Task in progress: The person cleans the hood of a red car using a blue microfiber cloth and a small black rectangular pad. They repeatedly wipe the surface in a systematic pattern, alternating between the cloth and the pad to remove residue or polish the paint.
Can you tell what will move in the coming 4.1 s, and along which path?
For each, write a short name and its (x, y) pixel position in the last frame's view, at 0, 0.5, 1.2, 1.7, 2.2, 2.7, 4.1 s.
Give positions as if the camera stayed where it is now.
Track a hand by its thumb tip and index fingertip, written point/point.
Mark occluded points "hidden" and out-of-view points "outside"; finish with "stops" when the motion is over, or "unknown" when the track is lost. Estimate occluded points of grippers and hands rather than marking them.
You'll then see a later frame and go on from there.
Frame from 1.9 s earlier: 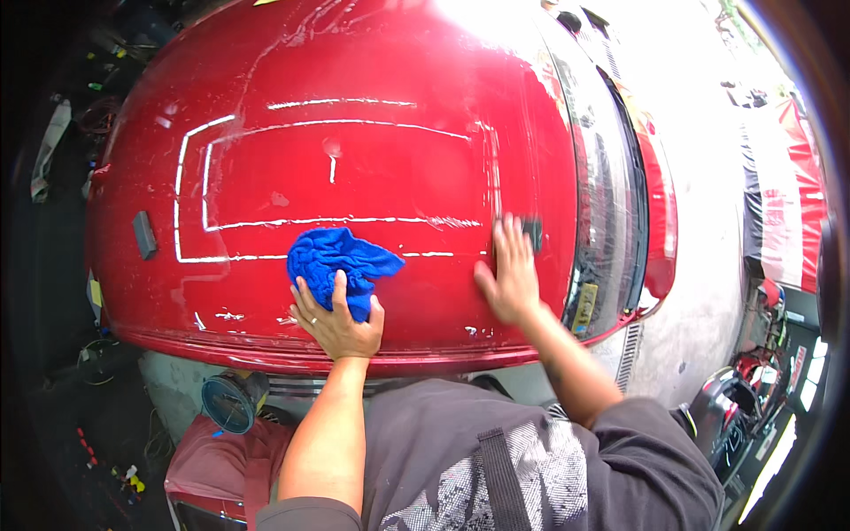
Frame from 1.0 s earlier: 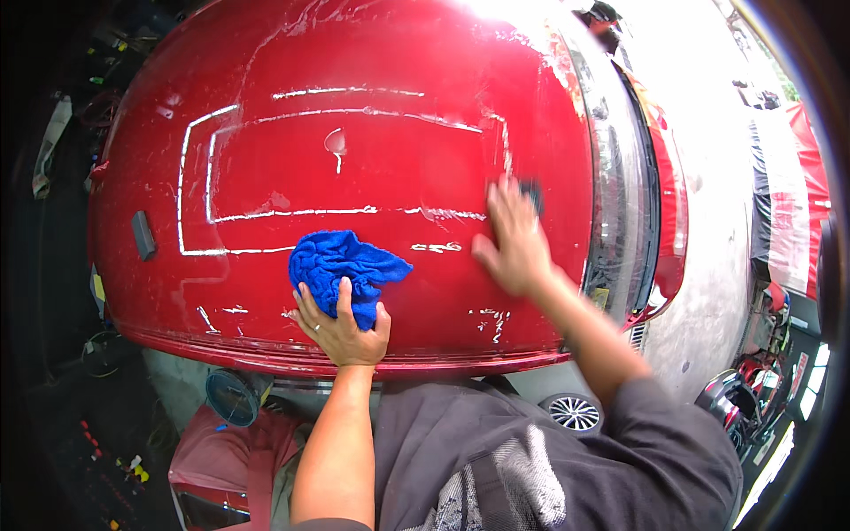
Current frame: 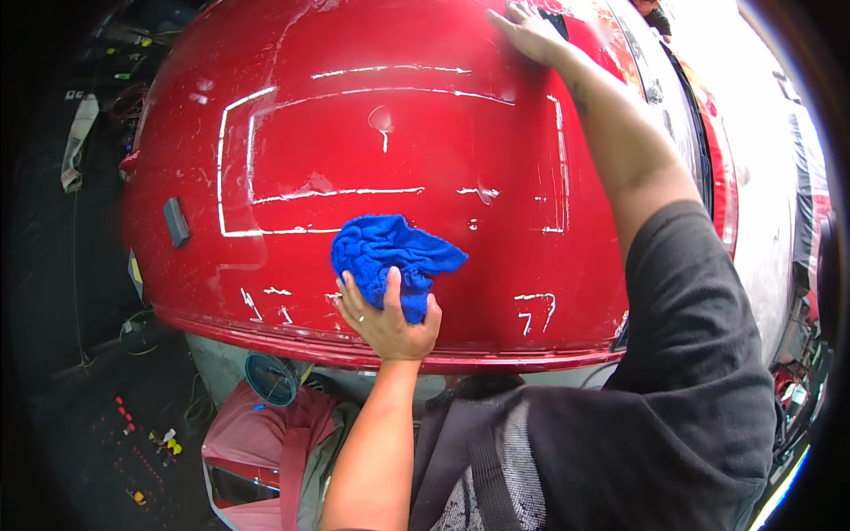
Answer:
thin black rectangular sanding pad: (545, 25) (554, 129) (565, 142) (573, 209) (574, 41) (577, 106) (589, 173)
right hand: (479, 29)/(505, 7) (505, 164)/(526, 112) (522, 171)/(540, 124) (526, 249)/(550, 195) (528, 29)/(547, 15) (536, 114)/(558, 79) (551, 210)/(572, 158)

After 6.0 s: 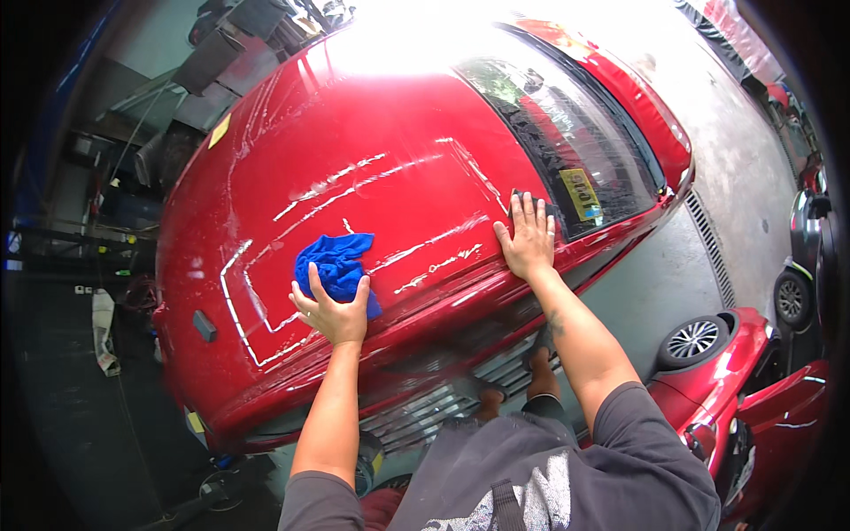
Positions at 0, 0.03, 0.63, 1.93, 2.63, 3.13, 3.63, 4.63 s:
blue microfiber cloth: (333, 269) (332, 270) (339, 199) (276, 309) (280, 311) (280, 320) (277, 315) (278, 310)
thin black rectangular sanding pad: (533, 211) (531, 210) (526, 207) (449, 238) (391, 142) (361, 97) (428, 218) (446, 246)
left hand: (366, 279)/(313, 261) (365, 279)/(308, 259) (351, 183)/(336, 190) (306, 300)/(270, 298) (309, 305)/(273, 301) (316, 319)/(279, 313) (309, 311)/(271, 305) (312, 308)/(275, 300)
right hand: (496, 224)/(517, 195) (495, 222)/(518, 194) (496, 219)/(524, 192) (413, 271)/(425, 229) unknown

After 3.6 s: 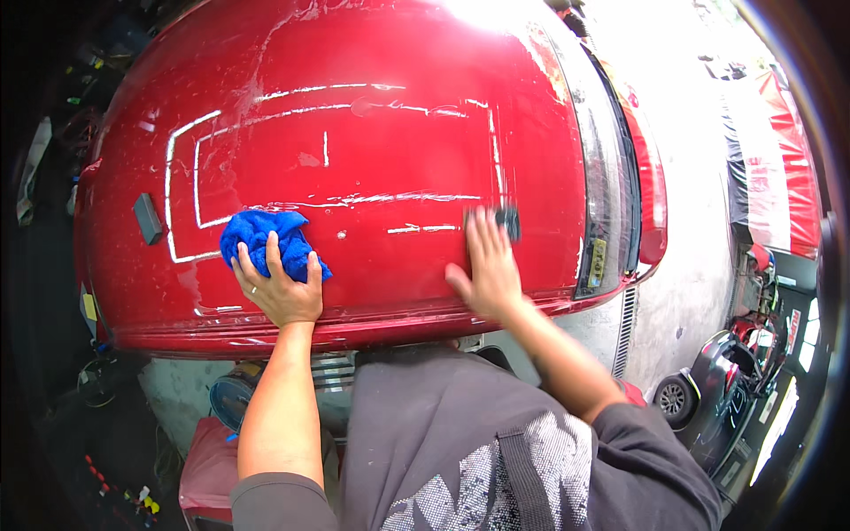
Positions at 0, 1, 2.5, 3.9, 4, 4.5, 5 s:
thin black rectangular sanding pad: (494, 224) (494, 260) (457, 97) (476, 56) (486, 36) (492, 254) (487, 60)
left hand: (311, 254)/(270, 232) (317, 252)/(277, 229) (316, 262)/(276, 240) stops
right hand: (447, 271)/(474, 221) (454, 318)/(476, 263) (413, 114)/(439, 78) (433, 57)/(458, 35) (442, 30)/(466, 16) (460, 304)/(476, 253) (445, 61)/(466, 40)

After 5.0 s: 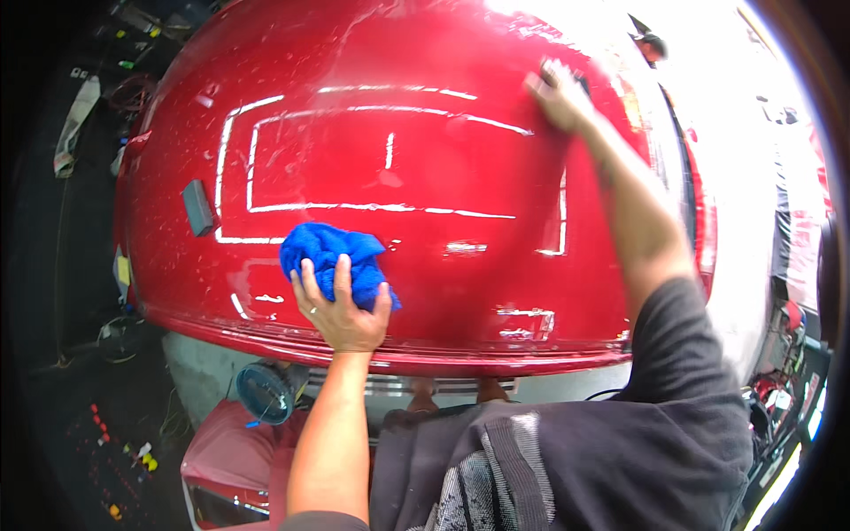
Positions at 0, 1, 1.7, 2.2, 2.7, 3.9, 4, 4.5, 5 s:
thin black rectangular sanding pad: (567, 85) (559, 170) (588, 69) (536, 267) (530, 87) (533, 309) (533, 247) (523, 104) (512, 131)
right hand: (525, 81)/(545, 60) (508, 199)/(541, 150) (542, 53)/(563, 51) (495, 323)/(514, 267) (481, 93)/(508, 61) (491, 355)/(513, 304) (495, 294)/(513, 238) (491, 121)/(497, 85) (476, 157)/(493, 116)

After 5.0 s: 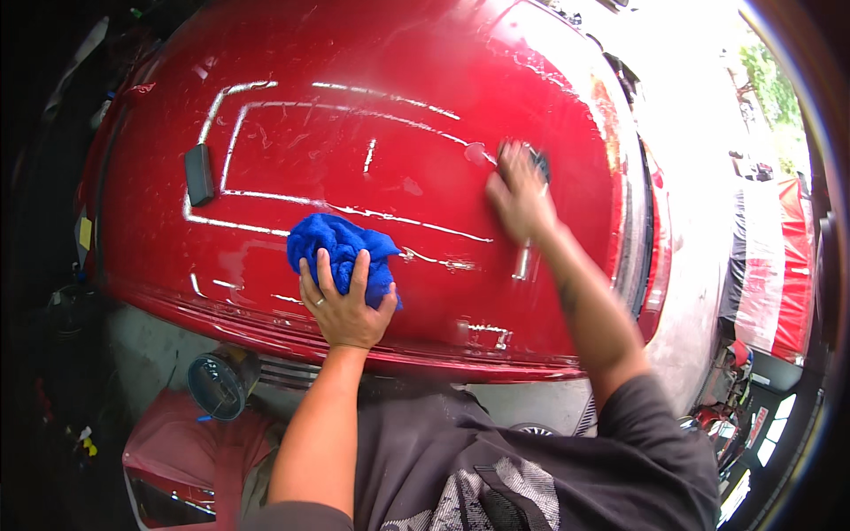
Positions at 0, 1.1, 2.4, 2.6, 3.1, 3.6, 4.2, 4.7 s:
blue microfiber cloth: (343, 258) (355, 254) (489, 307) (488, 310) (489, 278) (436, 224) (458, 293) (498, 317)
thin black rectangular sanding pad: (526, 165) (548, 82) (420, 259) (420, 259) (420, 259) (420, 259) (367, 277) (349, 292)
left hand: (385, 284)/(363, 250) (398, 283)/(376, 248) (424, 310)/(408, 277) (407, 302)/(388, 270) (411, 308)/(396, 279) (414, 311)/(400, 282) (390, 313)/(385, 276) (377, 334)/(360, 286)
right hand: (490, 180)/(511, 147) (502, 64)/(525, 52) (505, 322)/(521, 300) (468, 326)/(523, 287) (471, 283)/(495, 271) (430, 237)/(450, 193) (431, 303)/(451, 291) (480, 322)/(503, 315)

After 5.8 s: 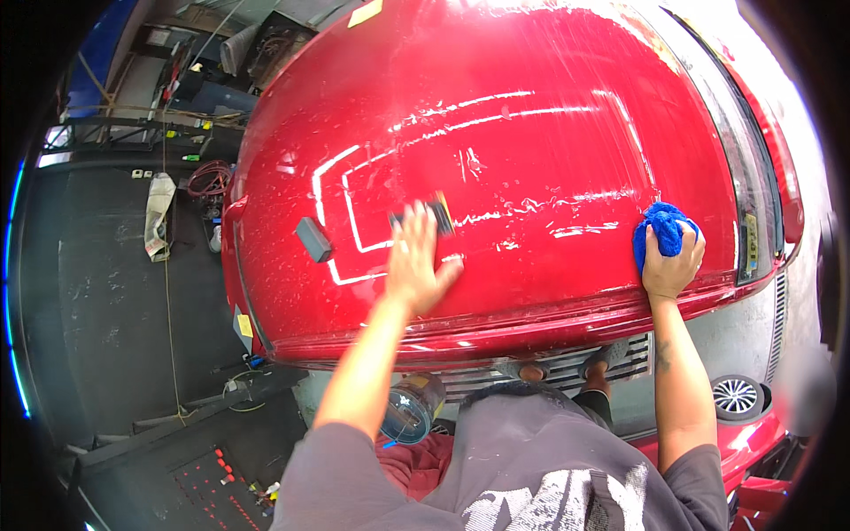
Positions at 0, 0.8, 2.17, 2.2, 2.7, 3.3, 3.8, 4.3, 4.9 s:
thin black rectangular sanding pad: (421, 219) (389, 139) (382, 162) (393, 182) (371, 112) (394, 123) (408, 166) (392, 92) (370, 94)
left hand: (458, 262)/(426, 211) (424, 165)/(390, 130) (429, 187)/(384, 157) (442, 211)/(395, 174) (412, 114)/(374, 103) (433, 143)/(396, 111) (455, 206)/(413, 157) (429, 102)/(395, 79) (406, 97)/(373, 84)

